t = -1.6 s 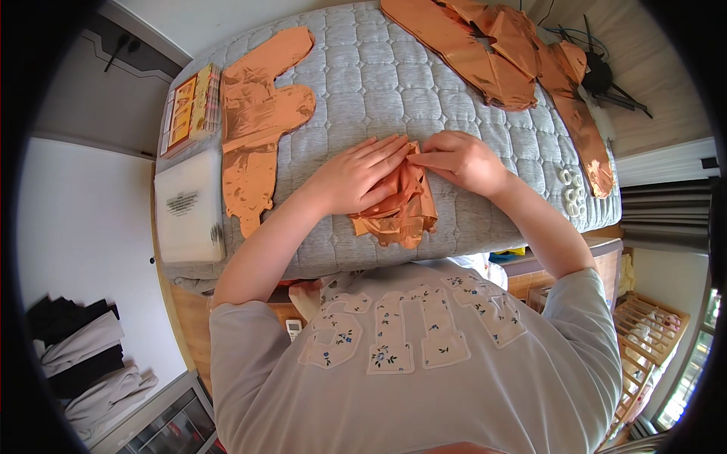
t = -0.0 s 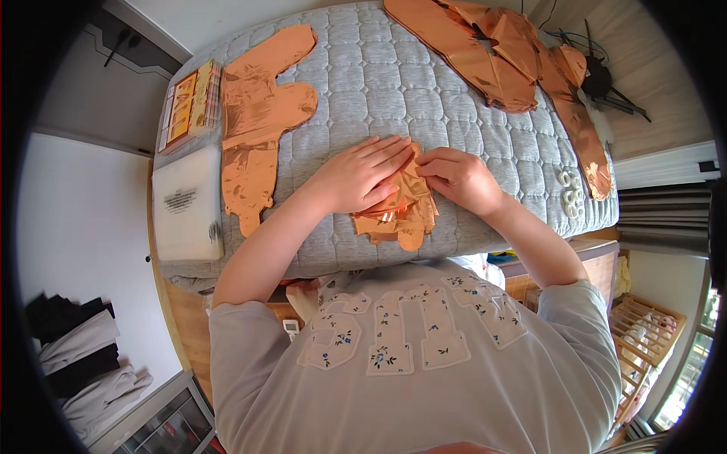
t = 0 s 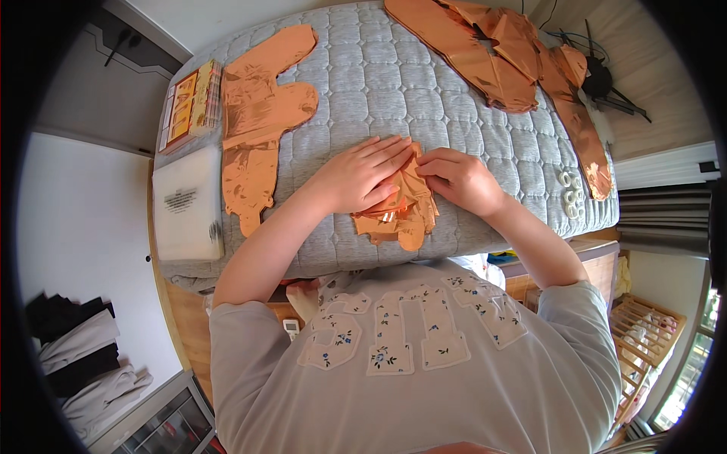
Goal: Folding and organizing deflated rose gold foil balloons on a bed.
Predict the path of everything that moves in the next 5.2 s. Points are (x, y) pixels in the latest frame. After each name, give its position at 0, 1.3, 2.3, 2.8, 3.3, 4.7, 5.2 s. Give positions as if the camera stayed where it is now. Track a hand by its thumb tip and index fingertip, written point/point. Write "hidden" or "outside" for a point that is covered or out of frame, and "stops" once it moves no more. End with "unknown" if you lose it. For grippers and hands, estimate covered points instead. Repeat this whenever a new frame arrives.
right hand: (429, 180)/(421, 171) (434, 195)/(422, 180) (416, 178)/(414, 168) (405, 175)/(411, 148) (431, 197)/(423, 171) (417, 230)/(412, 192) (423, 236)/(413, 223)

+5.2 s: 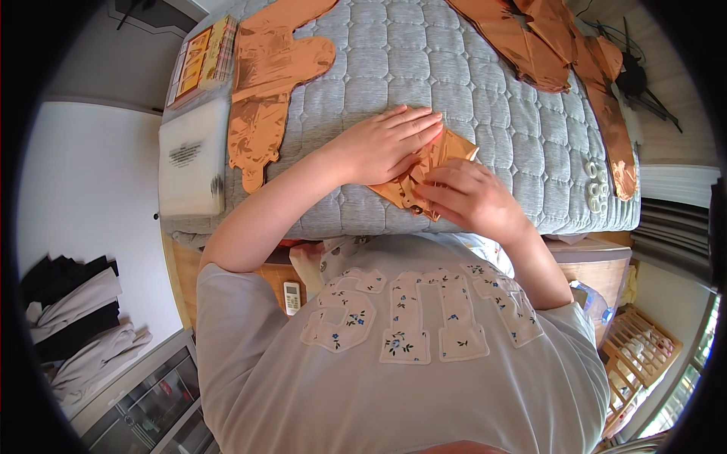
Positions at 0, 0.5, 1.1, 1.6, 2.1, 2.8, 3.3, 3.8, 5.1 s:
folded rose gold foil balloon: (423, 168) (425, 163) (419, 163) (419, 164) (419, 163) (419, 186) (411, 177) (439, 102) (546, 138)
cardboard backing card: (195, 59) (195, 59) (195, 59) (195, 59) (195, 59) (195, 59) (195, 59) (198, 53) (452, 126)
left hand: (415, 160)/(438, 127) (414, 156)/(426, 118) (370, 191)/(412, 140) (386, 184)/(411, 138) (396, 185)/(411, 140) (395, 203)/(411, 163) (378, 181)/(396, 130) (225, 64)/(216, 68) (398, 184)/(399, 143)
right hand: (436, 206)/(427, 190) (437, 172)/(437, 165) (432, 163)/(428, 155) (432, 162)/(431, 156) (439, 171)/(436, 153) (460, 212)/(435, 192) (447, 190)/(430, 175) (457, 101)/(450, 91) (568, 134)/(555, 127)

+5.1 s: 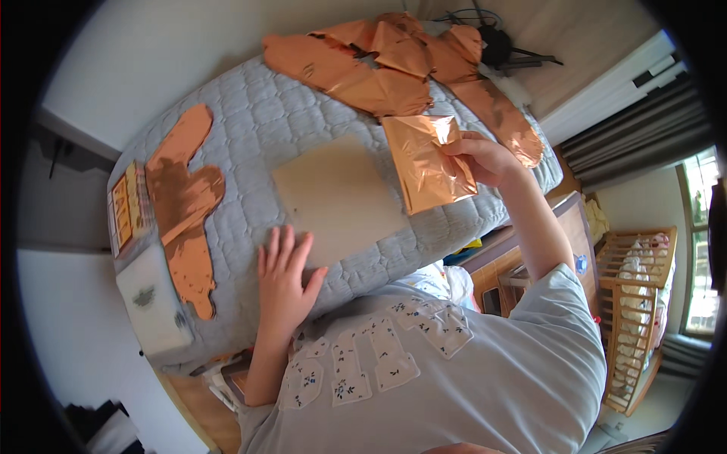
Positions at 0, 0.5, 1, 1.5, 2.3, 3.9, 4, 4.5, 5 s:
folded rose gold foil balloon: (429, 161) (345, 163) (351, 201) (352, 202) (345, 208) stops
left hand: (318, 267)/(304, 233) (327, 275)/(317, 244) (325, 242)/(303, 208) (348, 212)/(321, 173) (355, 239)/(344, 187) (338, 260)/(297, 181) (334, 265)/(296, 182) (326, 245)/(321, 219) (318, 246)/(316, 229)
right hand: (447, 147)/(434, 146) (367, 145)/(354, 147) (361, 190)/(359, 168) (362, 191)/(359, 144) (368, 229)/(346, 170) (335, 244)/(330, 183) (333, 249)/(329, 183) stops

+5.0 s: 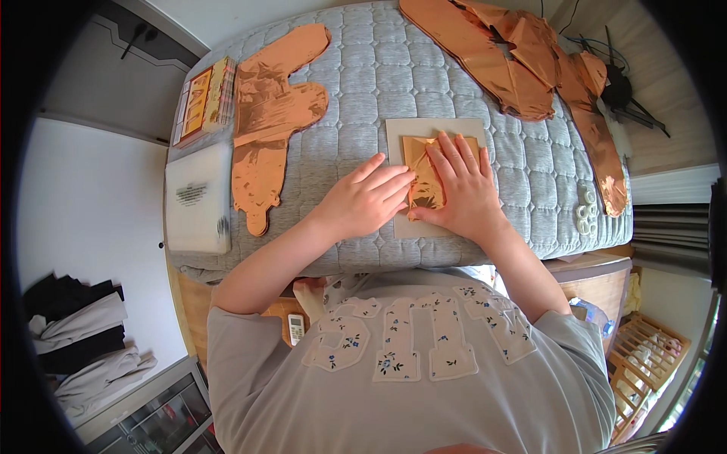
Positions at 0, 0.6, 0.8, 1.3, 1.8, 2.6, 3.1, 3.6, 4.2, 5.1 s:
folded rose gold foil balloon: (440, 175) (440, 175) (440, 175) (440, 175) (440, 175) (460, 196) (475, 170) (472, 160) (471, 170) (446, 183)
cardboard backing card: (437, 177) (437, 177) (437, 177) (437, 177) (437, 177) (454, 199) (468, 174) (467, 166) (468, 173) (445, 185)
clear plastic bag with warning text: (198, 199) (198, 199) (198, 199) (198, 199) (198, 200) (346, 186) (354, 202) (361, 190) (375, 183) (390, 184)
left hand: (399, 203)/(404, 185) (402, 207)/(416, 181) (398, 208)/(410, 181) (206, 213)/(193, 201) (203, 208)/(199, 201) (377, 194)/(345, 146) (401, 222)/(403, 178) (407, 200)/(403, 159) (420, 175)/(411, 140) (437, 187)/(436, 145)
right hand: (413, 216)/(434, 145) (414, 214)/(435, 145) (413, 214)/(434, 145) (420, 212)/(436, 143) (425, 206)/(439, 139) (435, 231)/(459, 163) (444, 194)/(476, 139) (440, 183)/(479, 133) (437, 195)/(475, 142) (438, 188)/(451, 148)

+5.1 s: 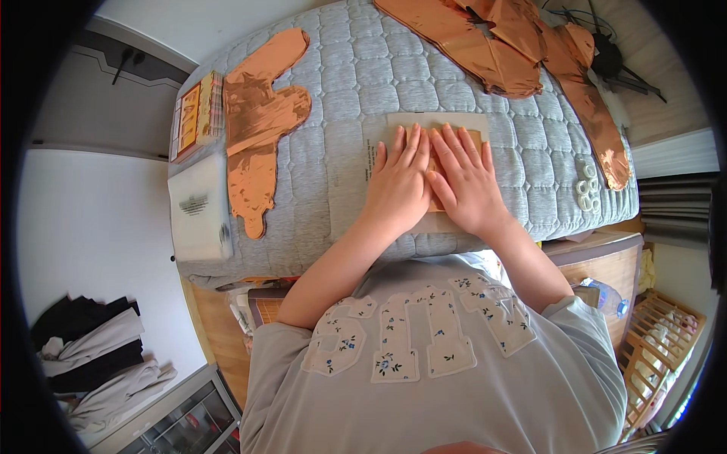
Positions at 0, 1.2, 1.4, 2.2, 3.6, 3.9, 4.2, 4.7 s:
folded rose gold foil balloon: (438, 170) (378, 172) (378, 172) (378, 172) (408, 161) (407, 169) stops
cardboard backing card: (437, 173) (380, 175) (380, 175) (380, 175) (407, 166) (406, 171) stops
clear plastic bag with warning text: (381, 176) (380, 176) (372, 176) (385, 174) (408, 166) (406, 171) stops
thin translucent straw: hidden hidden hidden hidden hidden (496, 187) (495, 188) (478, 189)
left hand: (429, 175)/(423, 132) (424, 169)/(420, 132) (423, 168)/(419, 132) (439, 209)/(446, 161) (422, 234)/(445, 217) (427, 185)/(438, 151) (422, 177)/(428, 140) (422, 182)/(434, 142)
right hand: (429, 175)/(439, 134) (440, 198)/(430, 172) (431, 199)/(421, 177) (620, 132)/(623, 130) (567, 147)/(565, 144) (515, 195)/(515, 190) (511, 196)/(511, 189) (493, 189)/(494, 183)

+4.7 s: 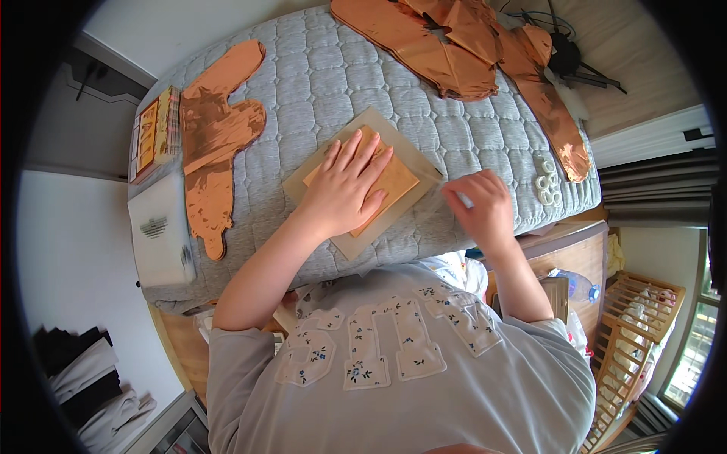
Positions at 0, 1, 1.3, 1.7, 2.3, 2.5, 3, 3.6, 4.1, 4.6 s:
folded rose gold foil balloon: (362, 182) (362, 182) (362, 182) (362, 182) (362, 182) (362, 182) (369, 201) (381, 215) (378, 220) (372, 229)
cardboard backing card: (362, 183) (362, 183) (362, 183) (362, 183) (362, 183) (362, 183) (369, 204) (380, 217) (378, 222) (371, 230)
clear plastic bag with warning text: (362, 183) (362, 183) (362, 183) (362, 183) (362, 183) (362, 183) (369, 204) (380, 217) (378, 222) (371, 230)
thin translucent straw: (435, 193) (427, 181) (417, 187) hidden hidden hidden hidden hidden hidden hidden
left hand: (378, 190)/(388, 150) (380, 191)/(389, 153) (380, 192)/(390, 153) (391, 199)/(390, 154) (390, 202)/(392, 150) (389, 206)/(393, 154) (386, 237)/(410, 189) (355, 304)/(346, 262) (345, 289)/(336, 280) (337, 297)/(332, 298)
right hand: (451, 192)/(452, 186) (414, 224)/(421, 185) (414, 219)/(416, 185) (414, 239)/(408, 231) (471, 247)/(474, 245) (503, 250)/(508, 257) (431, 252)/(430, 239) (439, 261)/(439, 258) (441, 256)/(446, 255) (436, 261)/(440, 257)

